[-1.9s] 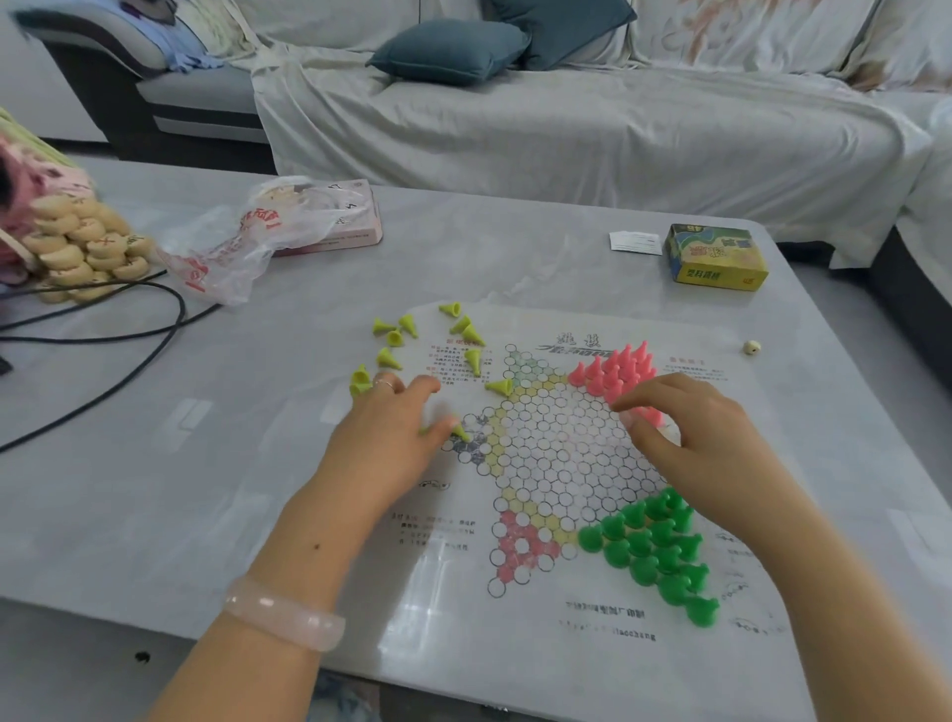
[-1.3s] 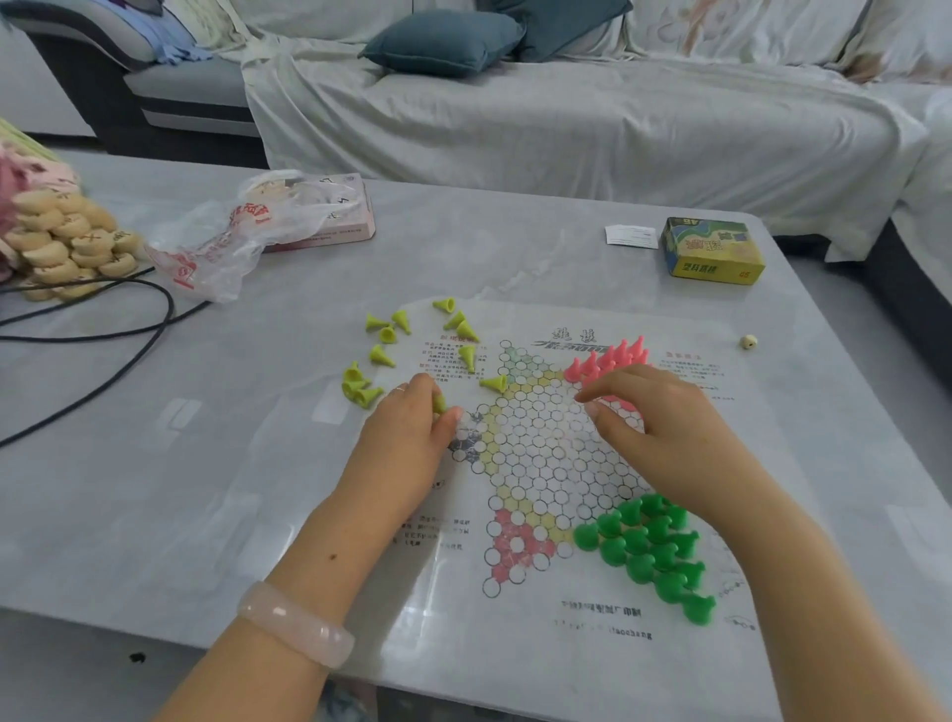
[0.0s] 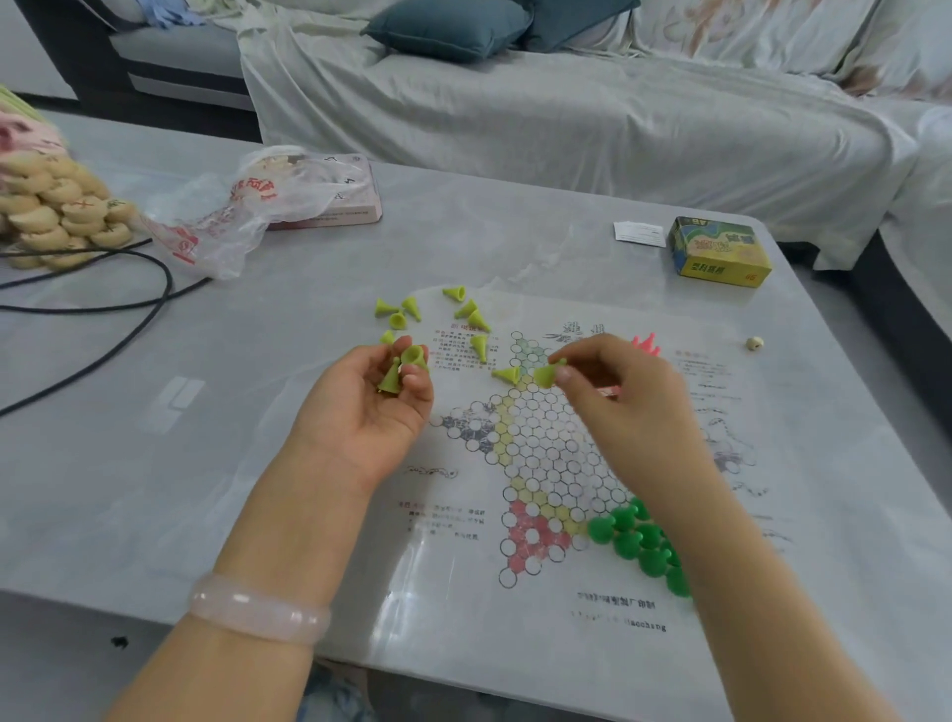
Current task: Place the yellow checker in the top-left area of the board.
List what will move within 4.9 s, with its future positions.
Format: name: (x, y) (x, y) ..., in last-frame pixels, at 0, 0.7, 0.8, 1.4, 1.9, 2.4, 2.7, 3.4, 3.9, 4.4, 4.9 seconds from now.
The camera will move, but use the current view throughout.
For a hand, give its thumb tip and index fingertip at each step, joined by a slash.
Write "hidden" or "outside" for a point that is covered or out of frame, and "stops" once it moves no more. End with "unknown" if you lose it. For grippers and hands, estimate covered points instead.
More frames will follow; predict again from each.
yellow cone checker: (546, 375) (432, 415) stops
yellow cone checker: (415, 356) (335, 349) (331, 348) (401, 364) (416, 361) (478, 350) (481, 385) (453, 408) stops
yellow cone checker: (391, 378) (312, 377) (309, 378) hidden hidden hidden hidden (354, 341) (347, 350) (449, 352) (491, 365)
yellow cone checker: (363, 359) (363, 359) (363, 359) (363, 359) (363, 359) (363, 359) (363, 359) (376, 352) (383, 358) (391, 363) (400, 370)
left hand: (399, 346)/(412, 340) (332, 338)/(337, 332) (330, 339)/(335, 333) (401, 358)/(409, 348) (433, 369)/(434, 350) (338, 348)/(363, 340) (338, 351)/(343, 366) (354, 329)/(346, 325) (370, 333)/(371, 329) (441, 351)/(457, 351) (338, 354)/(356, 322)
right hand: (552, 366)/(542, 356) (439, 397)/(435, 398) (438, 399)/(434, 398) (419, 372)/(400, 340) (428, 360)/(422, 348) (488, 344)/(481, 337) (489, 373)/(483, 369) (460, 396)/(453, 392) (457, 400)/(452, 390) (451, 356)/(446, 346) (495, 358)/(491, 358)

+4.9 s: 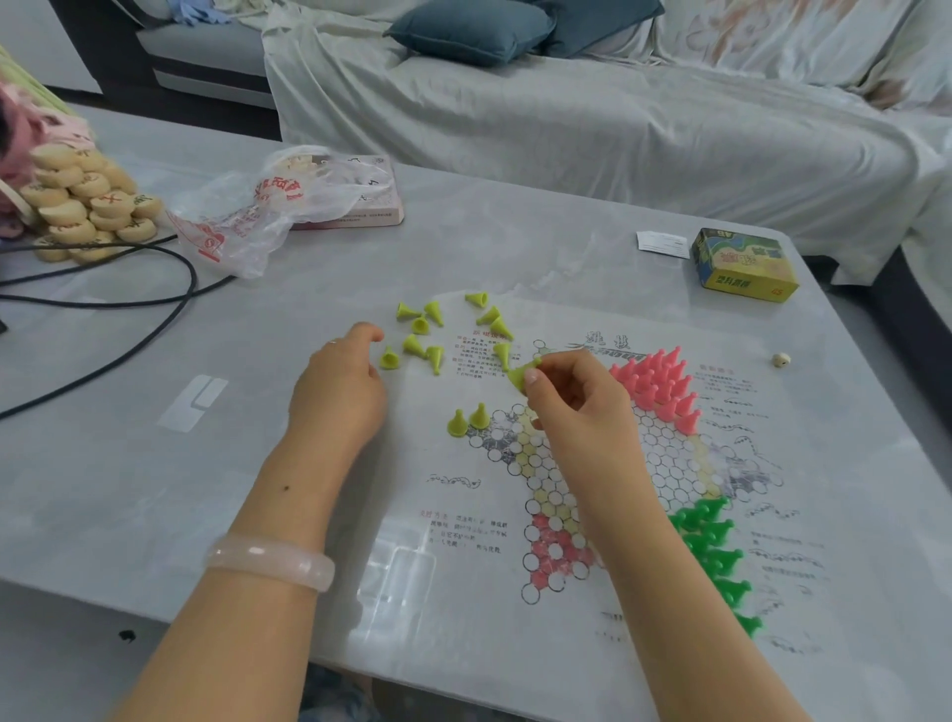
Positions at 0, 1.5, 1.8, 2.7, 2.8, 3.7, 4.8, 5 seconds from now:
yellow cone checker: (521, 377) (475, 438) stops
yellow cone checker: (414, 345) (396, 343) (454, 363) (523, 382) (525, 385) (497, 414) stops
yellow cone checker: (390, 359) (390, 359) (390, 359) (390, 359) hidden hidden (484, 371) (510, 358)
left hand: (362, 358)/(380, 326) (400, 341)/(397, 328) (459, 368)/(440, 350) (423, 362)/(437, 347) (417, 378)/(450, 365) (411, 377)/(419, 383) (491, 373)/(467, 361) (432, 337)/(438, 332)
right hand: (524, 369)/(520, 369) (478, 426)/(479, 415) (501, 381)/(492, 380) (531, 373)/(521, 369) (538, 375)/(526, 370) (505, 399)/(501, 397) (488, 370)/(484, 368) (518, 353)/(516, 349)

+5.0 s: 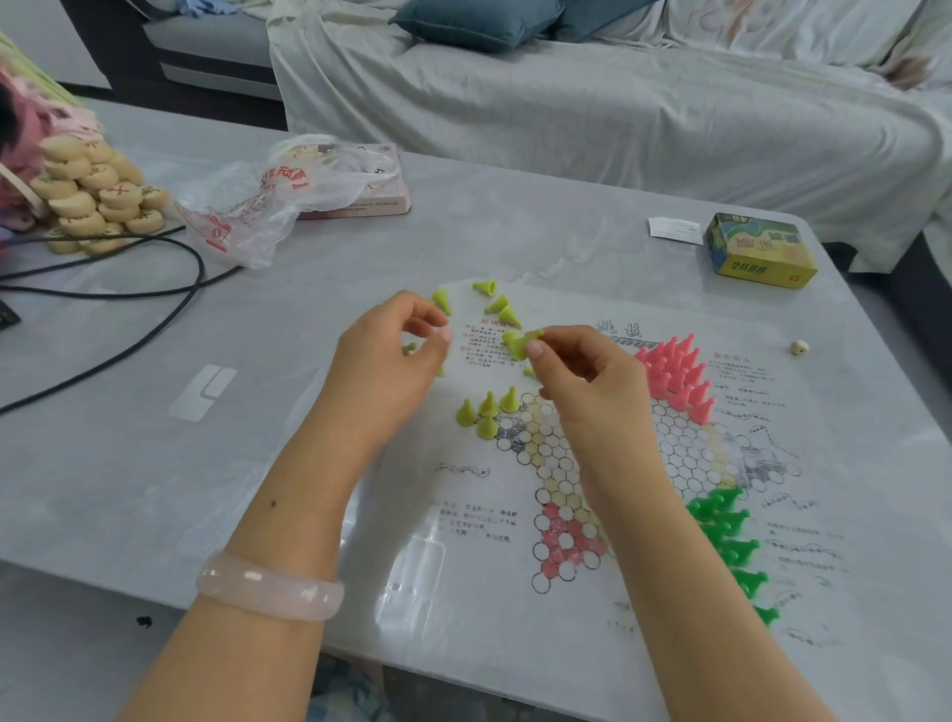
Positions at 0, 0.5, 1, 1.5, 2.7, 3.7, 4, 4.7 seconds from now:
yellow cone checker: (519, 345) (538, 365) (511, 420) stops
yellow cone checker: (439, 369) (435, 358) (427, 365) (424, 352) (539, 366) (504, 441) stops
yellow cone checker: (409, 348) hidden hidden hidden hidden (434, 342) (435, 347) (549, 351)
left hand: (440, 325)/(445, 320) (422, 372)/(444, 367) (428, 345)/(440, 355) (440, 342)/(432, 346) (516, 349)/(519, 367) (431, 345)/(440, 321) (436, 344)/(442, 321) (544, 365)/(541, 343)
right hand: (527, 340)/(525, 336) (546, 352)/(541, 348) (518, 404)/(514, 398) (514, 406)/(510, 399) (537, 363)/(534, 359) (505, 427)/(502, 419) (505, 428)/(501, 419) (550, 360)/(541, 352)

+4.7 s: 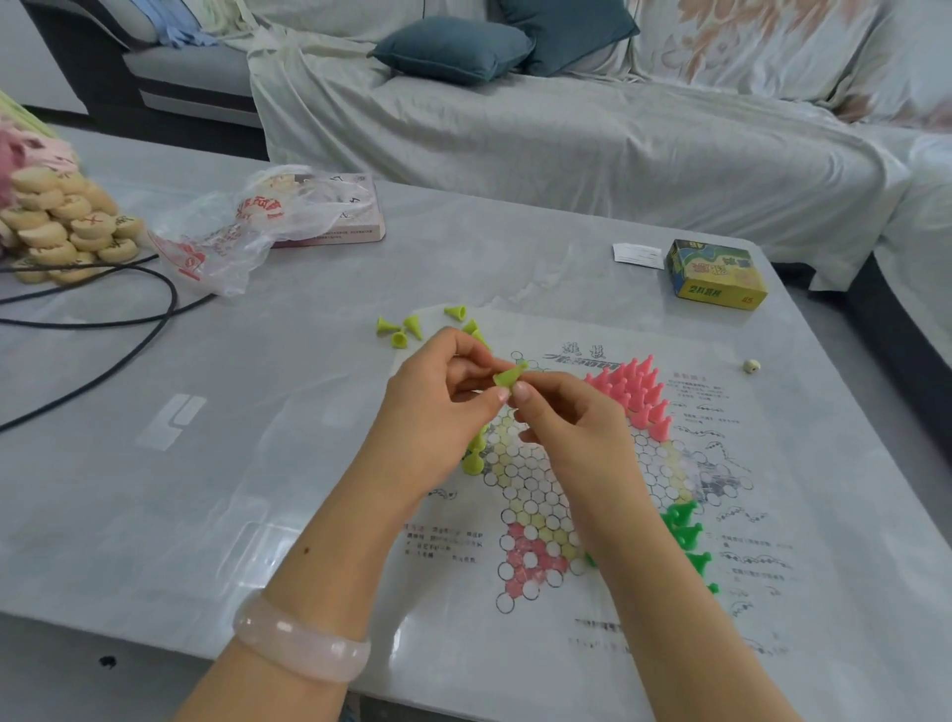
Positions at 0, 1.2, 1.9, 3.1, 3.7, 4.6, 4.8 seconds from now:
yellow cone checker: (509, 375) (580, 343) (510, 421) (497, 415) stops
yellow cone checker: (412, 325) hidden (374, 353) (450, 352) (483, 391) (495, 432) (493, 433)
yellow cone checker: (387, 326) hidden (369, 377) hidden hidden (399, 366) (386, 361)
yellow cone checker: (399, 339) hidden (362, 396) (412, 408) (401, 403) (385, 396) (380, 395)
left hand: (505, 388)/(500, 368) (424, 323)/(413, 318) (376, 346)/(383, 346) (449, 362)/(457, 357) (477, 370)/(476, 387) (396, 349)/(404, 347) (384, 345)/(395, 353)
right hand: (511, 383)/(502, 376) (585, 338)/(577, 337) (521, 406)/(513, 397) (488, 359)/(475, 384) (480, 392)/(475, 380) (503, 421)/(500, 415) (503, 423)/(501, 415)

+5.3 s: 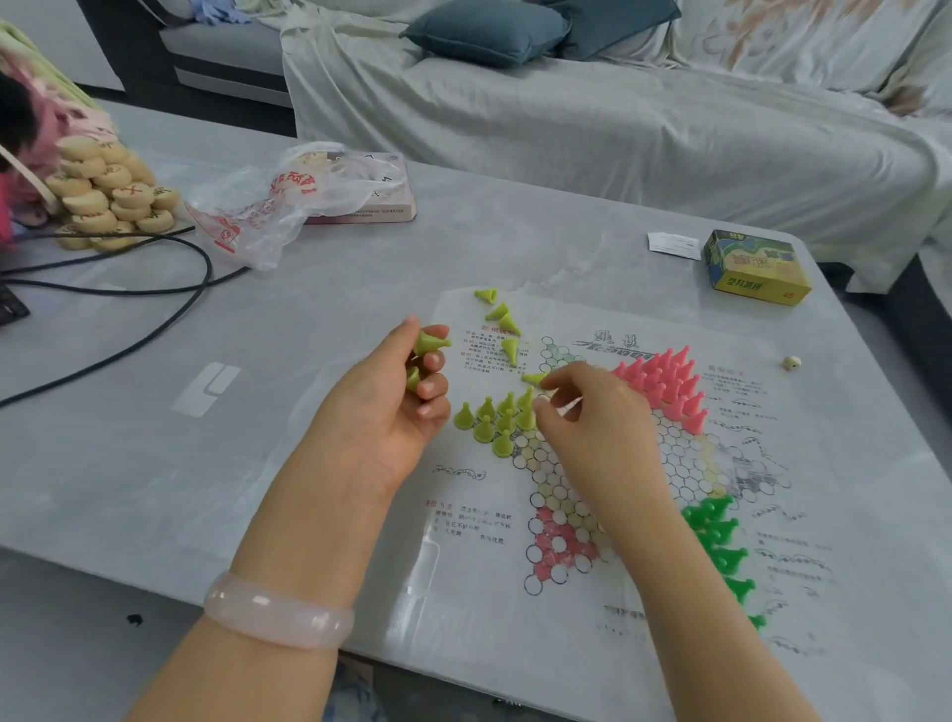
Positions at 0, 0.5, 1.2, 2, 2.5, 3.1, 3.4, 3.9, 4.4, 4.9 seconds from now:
yellow cone checker: (430, 342) (503, 359) (528, 417) (522, 440) stops
yellow cone checker: (414, 378) (469, 403) (434, 383) (430, 358) (495, 337) (539, 384) (554, 384) (576, 421) (531, 458) (521, 460)
yellow cone checker: (486, 295) (486, 295) (486, 295) (486, 295) (486, 295) (486, 295) (486, 295) (503, 287) (530, 274) (516, 287)
yellow cone checker: (509, 325) (509, 325) (509, 325) (509, 325) (509, 325) (509, 325) (509, 325) (508, 327) (507, 329) (486, 333)
left hand: (421, 320)/(449, 335) (506, 338)/(515, 363) (443, 366)/(454, 338) (436, 370)/(438, 333) (501, 348)/(522, 335) (544, 390)/(543, 362) (508, 365)/(507, 334) (522, 323)/(514, 306) (481, 317)/(470, 311) (473, 324)/(464, 320)
right hand: (537, 392)/(534, 377) (513, 366)/(504, 345) (537, 414)/(534, 408) (526, 426)/(527, 424) (545, 365)/(536, 352) (542, 383)/(536, 368) (560, 378)/(553, 371) (581, 406)/(569, 403) (542, 443)/(528, 440) (529, 437)/(518, 432)

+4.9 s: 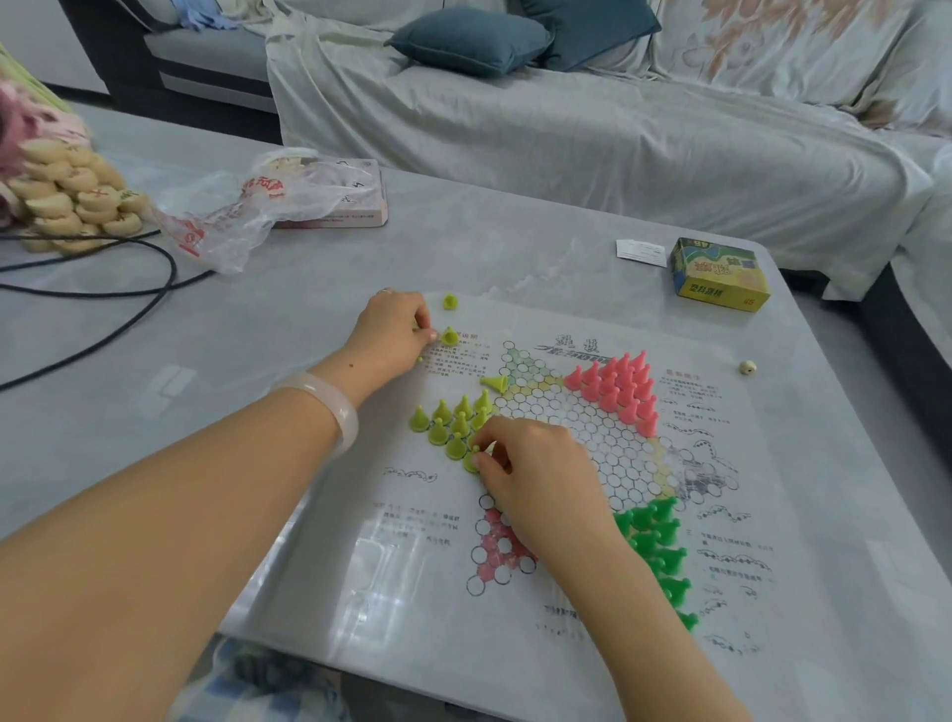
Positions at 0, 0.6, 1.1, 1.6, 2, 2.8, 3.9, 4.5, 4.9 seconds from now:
yellow cone checker: hidden (408, 319) (509, 376) (511, 447) (511, 447) (462, 536) (522, 404) (502, 400) (498, 398)
yellow cone checker: hidden (396, 346) (472, 420) (415, 362) (397, 354) (399, 353) (406, 345) (414, 343) (413, 342)
left hand: (435, 328)/(426, 324) (409, 295)/(410, 306) (507, 371)/(511, 374) (429, 344)/(427, 340) (406, 337)/(409, 331) (407, 336)/(410, 329) (412, 329)/(415, 322) (422, 326)/(425, 319) (419, 326)/(422, 317)
right hand: (478, 439)/(470, 434) (496, 395)/(487, 397) (499, 379)/(494, 363) (545, 376)/(524, 368) (512, 449)/(520, 446) (471, 508)/(442, 500) (540, 392)/(523, 381) (517, 393)/(503, 382) (514, 388)/(501, 380)

